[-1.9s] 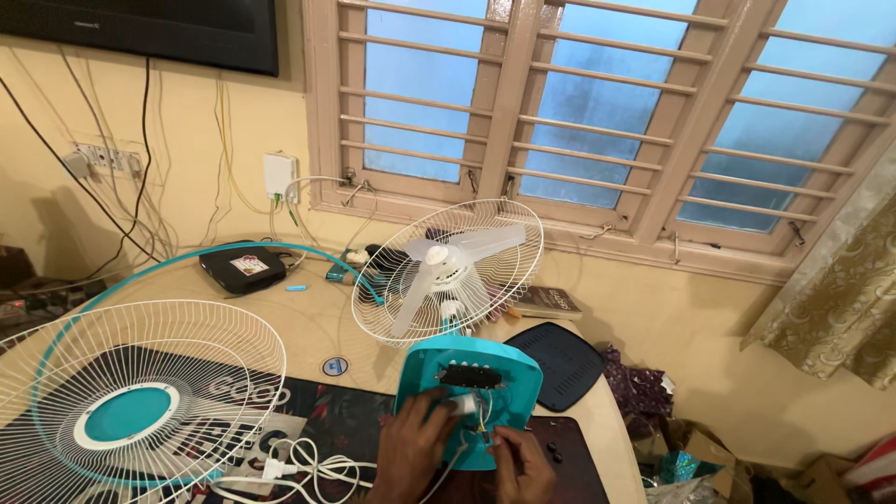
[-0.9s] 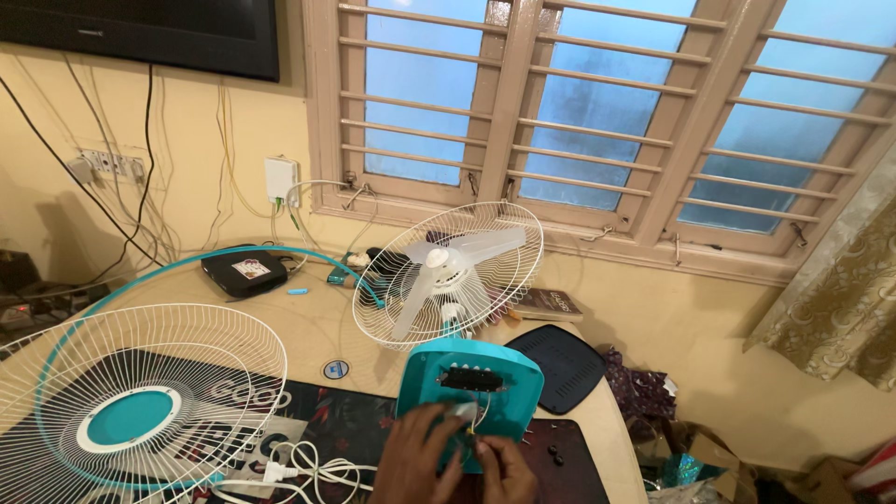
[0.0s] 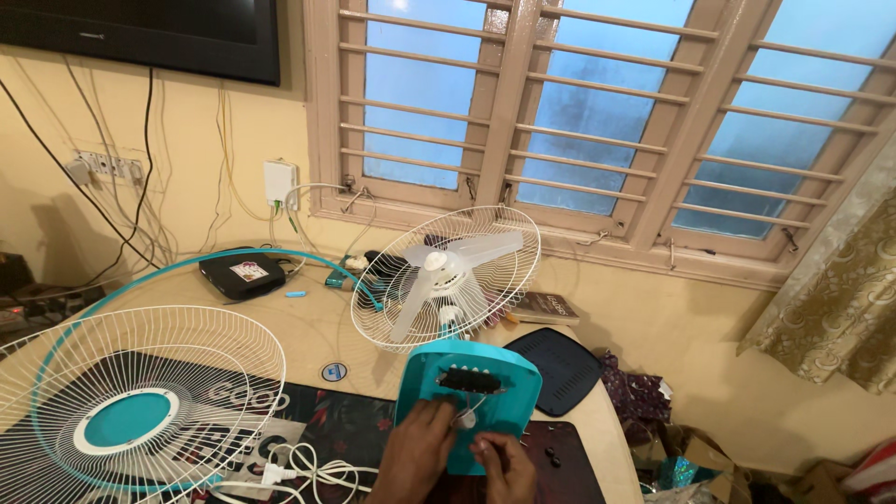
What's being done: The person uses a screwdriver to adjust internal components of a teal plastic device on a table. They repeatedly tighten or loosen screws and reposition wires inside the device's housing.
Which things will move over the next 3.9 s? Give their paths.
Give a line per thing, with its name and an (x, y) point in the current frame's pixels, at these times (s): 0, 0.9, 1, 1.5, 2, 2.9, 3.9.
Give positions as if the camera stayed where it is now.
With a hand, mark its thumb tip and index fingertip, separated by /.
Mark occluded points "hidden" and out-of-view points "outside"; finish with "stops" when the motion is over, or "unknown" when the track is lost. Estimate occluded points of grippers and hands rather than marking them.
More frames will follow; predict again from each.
left hand: (454, 429)/(453, 406) (467, 434)/(462, 414) (464, 438)/(465, 413) (470, 427)/(465, 409) (469, 425)/(464, 407) (472, 421)/(468, 398) (472, 423)/(469, 395)
right hand: (485, 441)/(479, 438) (486, 433)/(480, 432) (489, 431)/(483, 429) (499, 432)/(498, 427) (491, 437)/(492, 430) (485, 439)/(485, 432) (483, 434)/(484, 426)

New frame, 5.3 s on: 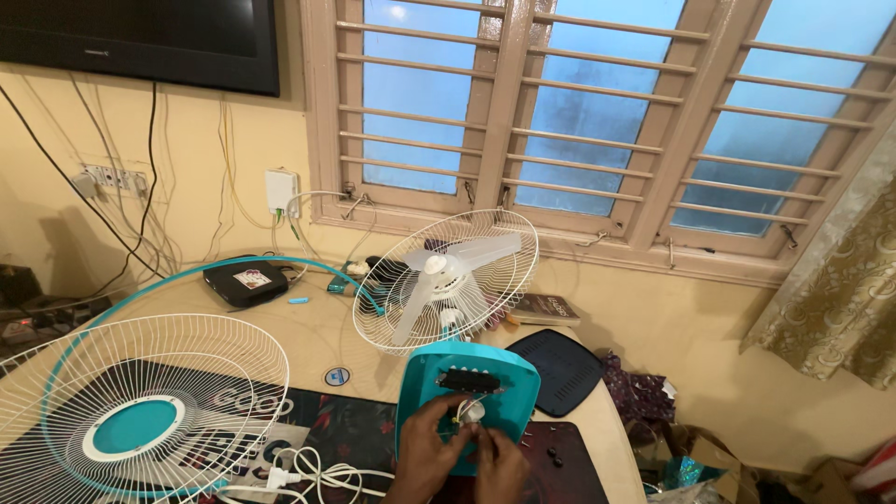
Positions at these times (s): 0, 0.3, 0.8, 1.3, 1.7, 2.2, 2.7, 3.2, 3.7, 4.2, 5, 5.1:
left hand: (473, 424)/(466, 398) (472, 425)/(465, 398) (475, 426)/(467, 402) (473, 431)/(467, 404) (471, 434)/(464, 404) (466, 433)/(459, 403) (468, 439)/(458, 399) (446, 419)/(425, 397) (418, 377)/(411, 366) (412, 382)/(401, 368) (437, 380)/(427, 356) (437, 376)/(427, 353)
right hand: (481, 431)/(479, 429) (483, 436)/(492, 428) (481, 432)/(487, 429) (476, 428)/(483, 426) (477, 430)/(473, 428) (479, 435)/(476, 429) (527, 430)/(526, 426) (545, 437)/(545, 434) (529, 408)/(527, 392) (507, 424)/(505, 414) (556, 412)/(552, 408) (562, 420)/(555, 416)

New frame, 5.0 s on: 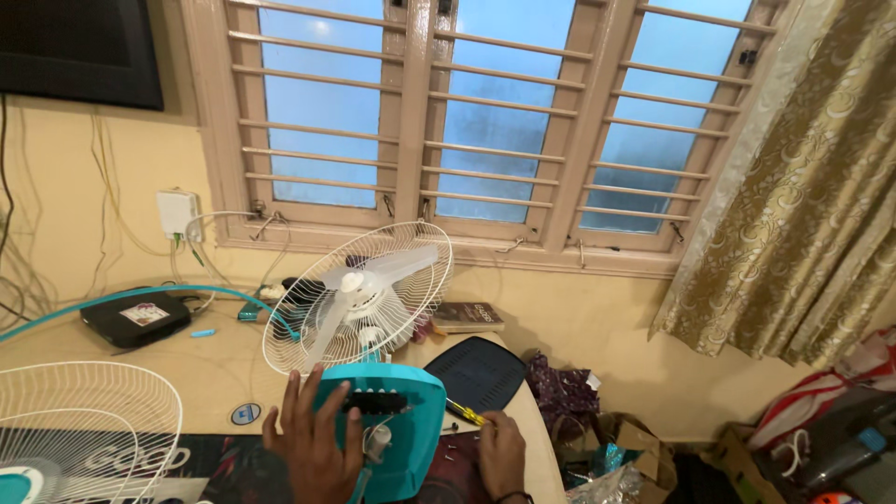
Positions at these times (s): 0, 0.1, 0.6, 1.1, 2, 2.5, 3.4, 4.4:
yellow-handled screwdriver: (470, 416) (476, 415) (478, 416) (473, 401) (452, 425) (437, 420) (429, 452) (430, 443)
left hand: (355, 408)/(342, 384) (355, 404)/(342, 381) (360, 408)/(352, 385) (362, 408)/(354, 386) (409, 415)/(414, 364) (385, 415)/(387, 361) (385, 418)/(361, 387) (388, 421)/(362, 390)
right hand: (490, 420)/(486, 415) (496, 426)/(490, 423) (495, 430)/(484, 419) (477, 413)/(475, 405) (451, 441)/(454, 416) (440, 437)/(440, 410) (428, 462)/(431, 433) (429, 465)/(429, 430)

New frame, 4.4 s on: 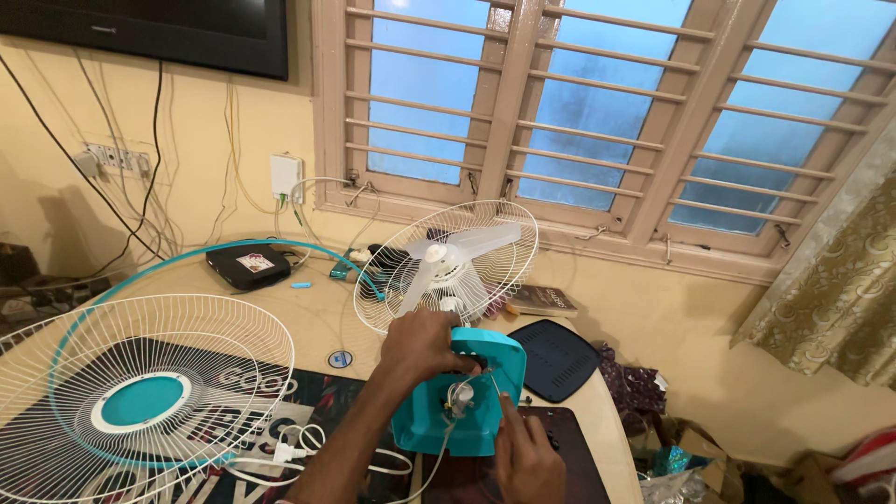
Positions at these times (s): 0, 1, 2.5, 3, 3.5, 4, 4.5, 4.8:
right hand: (503, 426)/(506, 394) (513, 412)/(493, 396) (510, 423)/(517, 410) (507, 424)/(514, 409) (505, 419)/(513, 410) (504, 414)/(512, 413) (504, 402)/(511, 410) (510, 400)/(511, 411)

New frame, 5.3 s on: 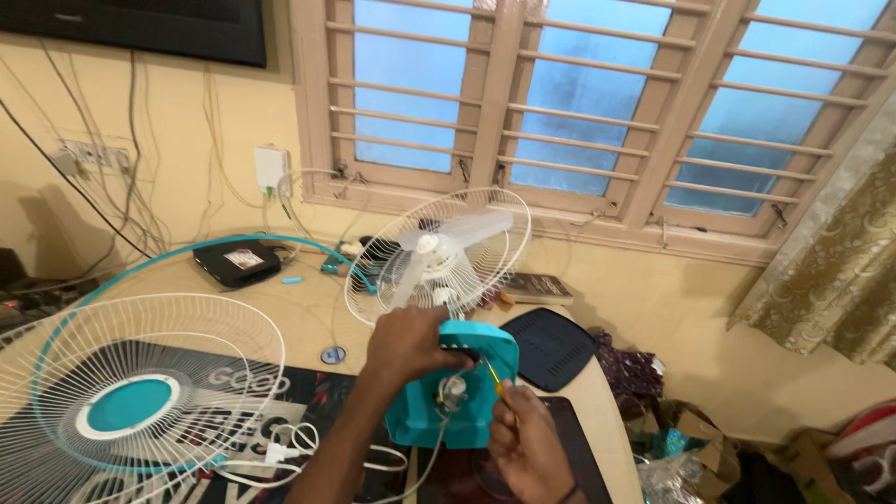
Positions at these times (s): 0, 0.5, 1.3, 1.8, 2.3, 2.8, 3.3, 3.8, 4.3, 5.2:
right hand: (509, 383)/(515, 400) (511, 395)/(512, 383) (506, 421)/(510, 393) (500, 414)/(504, 388) (502, 415)/(506, 386) (504, 418)/(504, 389) (500, 413)/(503, 385) (498, 404)/(503, 386) (501, 402)/(497, 393) (509, 407)/(512, 377)

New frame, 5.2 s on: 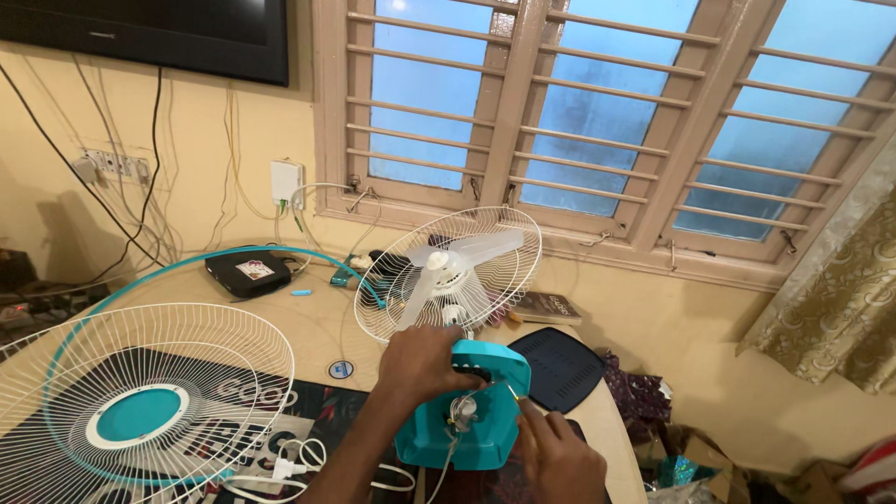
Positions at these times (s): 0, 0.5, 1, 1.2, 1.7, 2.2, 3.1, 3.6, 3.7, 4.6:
left hand: (483, 391)/(457, 354) (482, 392)/(450, 357) (481, 392)/(452, 358) (478, 390)/(455, 355) (479, 389)/(453, 357) (483, 391)/(451, 357) (482, 389)/(454, 358) (484, 389)/(456, 358) (485, 389)/(456, 359) (476, 398)/(476, 333)
right hand: (522, 429)/(526, 398) (518, 436)/(517, 404) (516, 433)/(516, 403) (509, 426)/(512, 399) (508, 423)/(511, 401) (511, 431)/(516, 405) (509, 417)/(512, 411) (513, 420)/(508, 421) (515, 420)/(509, 421) (528, 437)/(521, 416)

